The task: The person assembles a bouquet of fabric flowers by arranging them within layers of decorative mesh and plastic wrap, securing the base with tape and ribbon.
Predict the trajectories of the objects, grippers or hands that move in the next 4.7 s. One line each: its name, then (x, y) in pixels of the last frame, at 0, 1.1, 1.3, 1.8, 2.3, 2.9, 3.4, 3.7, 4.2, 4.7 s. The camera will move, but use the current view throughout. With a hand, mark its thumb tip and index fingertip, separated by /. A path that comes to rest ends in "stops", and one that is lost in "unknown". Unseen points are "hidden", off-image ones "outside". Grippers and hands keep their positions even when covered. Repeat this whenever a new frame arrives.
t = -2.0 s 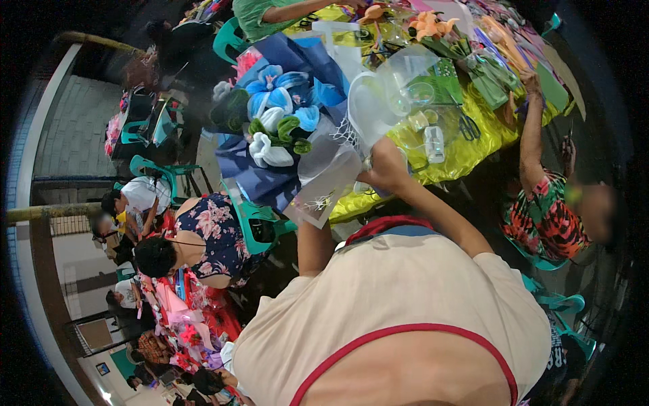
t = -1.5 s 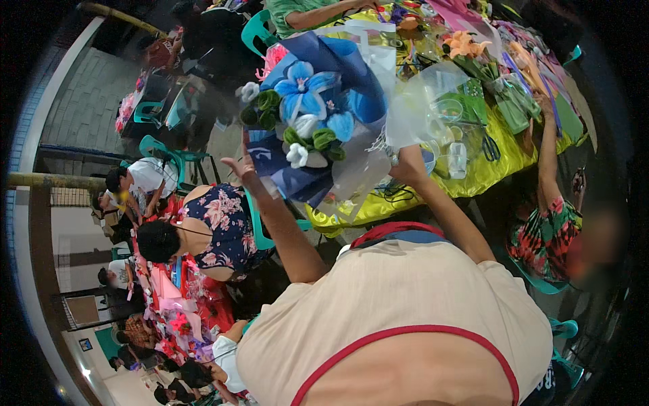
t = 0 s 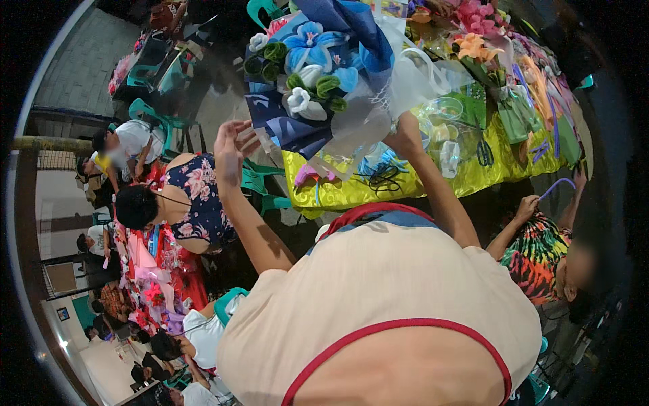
blue fabric flower bouquet: (330, 86) (344, 67) (379, 40) (310, 60) (295, 82) (320, 94) (459, 188) (472, 240) (453, 318) (442, 328)
left hand: (227, 123)/(242, 119) (227, 147)/(232, 139) (220, 158)/(223, 147) (298, 137)/(288, 128) (322, 132)/(296, 114) (329, 157)/(324, 148) (399, 209)/(411, 183) (420, 224)/(434, 205) (429, 284)/(454, 277) (427, 291)/(448, 289)
right hand: (375, 129)/(385, 104) (382, 110)/(395, 80) (393, 85)/(406, 59) (319, 114)/(336, 88) (312, 134)/(324, 113) (339, 148)/(342, 122) (422, 205)/(436, 189) (439, 250)/(453, 244) (406, 305)/(411, 309) (413, 309)/(414, 313)

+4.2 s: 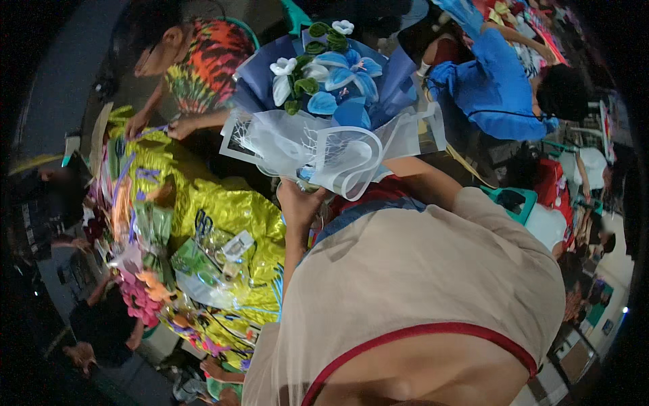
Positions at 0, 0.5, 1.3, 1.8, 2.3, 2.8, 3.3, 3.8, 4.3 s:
blue fabric flower bouquet: (330, 112) (350, 104) (345, 103) (344, 101) (343, 99) (270, 114) (243, 135) (241, 167) (245, 233)
left hand: (329, 181)/(299, 163) (336, 168)/(315, 149) (335, 174)/(314, 154) unknown
right hand: (369, 148)/(368, 134) (366, 134)/(368, 123) (363, 131)/(364, 121) (364, 130)/(364, 122) (364, 116)/(364, 109) (372, 56)/(345, 59) (319, 36)/(292, 44) (167, 93)/(151, 95) (162, 219)/(156, 222)

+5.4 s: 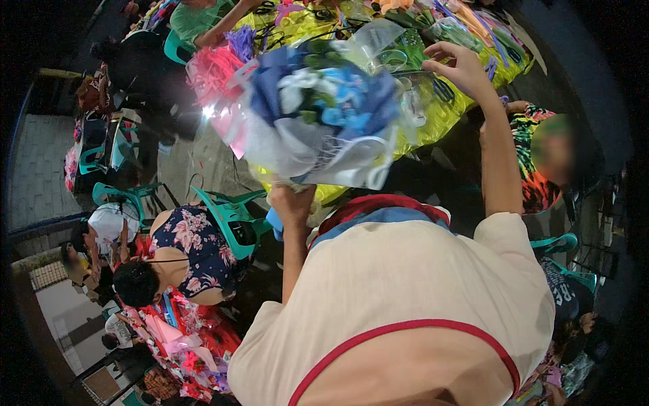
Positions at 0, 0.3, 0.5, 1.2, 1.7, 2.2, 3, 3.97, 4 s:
blue fabric flower bouquet: (319, 117) (247, 124) (248, 110) (296, 85) (298, 92) stops
left hand: (313, 180)/(286, 165) (268, 179)/(246, 174) (263, 163)/(244, 156) (290, 118)/(275, 102) (285, 138)/(278, 132) (317, 140)/(312, 130) (342, 156)/(340, 149) (391, 157)/(390, 150) (393, 158)/(392, 150)
right hand: (426, 63)/(428, 54) (412, 70)/(411, 63) (395, 87)/(393, 81) (397, 110)/(394, 106) (403, 127)/(400, 123) (380, 157)/(376, 152) (381, 156)/(379, 151) (412, 127)/(421, 115) (413, 127)/(423, 116)

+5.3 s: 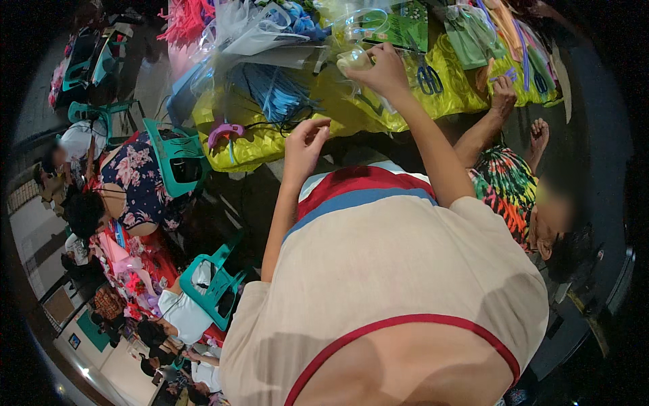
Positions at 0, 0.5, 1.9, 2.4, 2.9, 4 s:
cream ribbon roll: (354, 63) (326, 93) (314, 106) (327, 119) (343, 121) (365, 50)
left hand: (326, 128)/(327, 122) (310, 103)/(288, 90) (296, 97)/(294, 88) (316, 112)/(319, 108) (327, 118)/(328, 113) (306, 136)/(305, 129)
right hand: (349, 73)/(369, 58) (322, 110)/(336, 80) (329, 125)/(326, 89) (335, 131)/(331, 102) (341, 119)/(338, 107) (361, 55)/(362, 38)

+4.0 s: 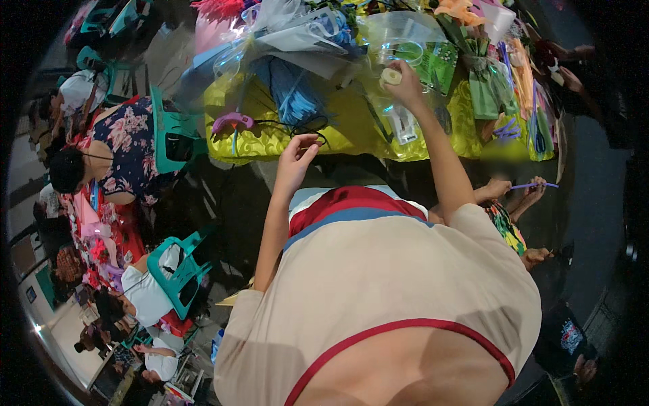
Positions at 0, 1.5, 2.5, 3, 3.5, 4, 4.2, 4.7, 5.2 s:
blue fabric flower bouquet: (279, 43) (297, 33) (301, 21) (314, 23) (343, 6) (330, 7) (311, 9) (325, 2) (309, 1)
left hand: (316, 145)/(316, 138) (257, 58)/(255, 27) (242, 66)/(224, 53) (265, 81)/(252, 66) (298, 84)/(280, 58) (276, 91)/(271, 70) (276, 82)/(272, 67) (236, 64)/(242, 53) (248, 69)/(243, 61)
right hand: (385, 81)/(391, 64) (315, 136)/(319, 124) (372, 98)/(368, 92) (368, 15)/(332, 13) (325, 70)/(315, 63) (327, 61)/(321, 52) (309, 76)/(307, 63) (307, 57)/(315, 39) (296, 64)/(300, 41)

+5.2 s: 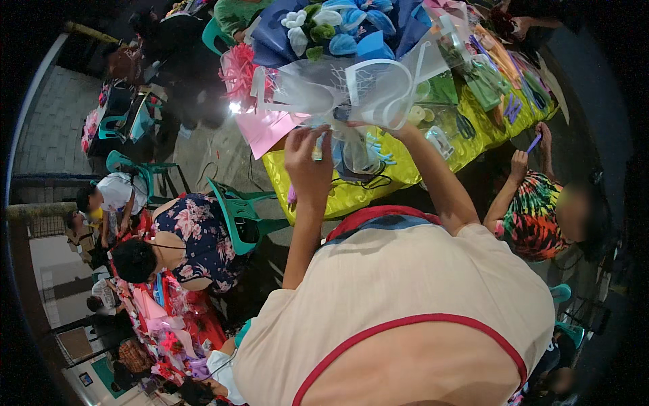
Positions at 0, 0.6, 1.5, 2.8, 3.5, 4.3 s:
blue fabric flower bouquet: (345, 71) (337, 71) (337, 78) (358, 85) (378, 70) (270, 107)
left hand: (327, 134)/(322, 128) (332, 138)/(336, 126) (309, 134)/(289, 120) (313, 162)/(310, 150) (304, 183)/(304, 176) (274, 225)/(275, 220)
right hand: (357, 122)/(350, 104) (348, 125)/(341, 103) (354, 122)/(347, 107) (365, 152)/(365, 142) (383, 125)/(381, 109) (275, 129)/(275, 123)

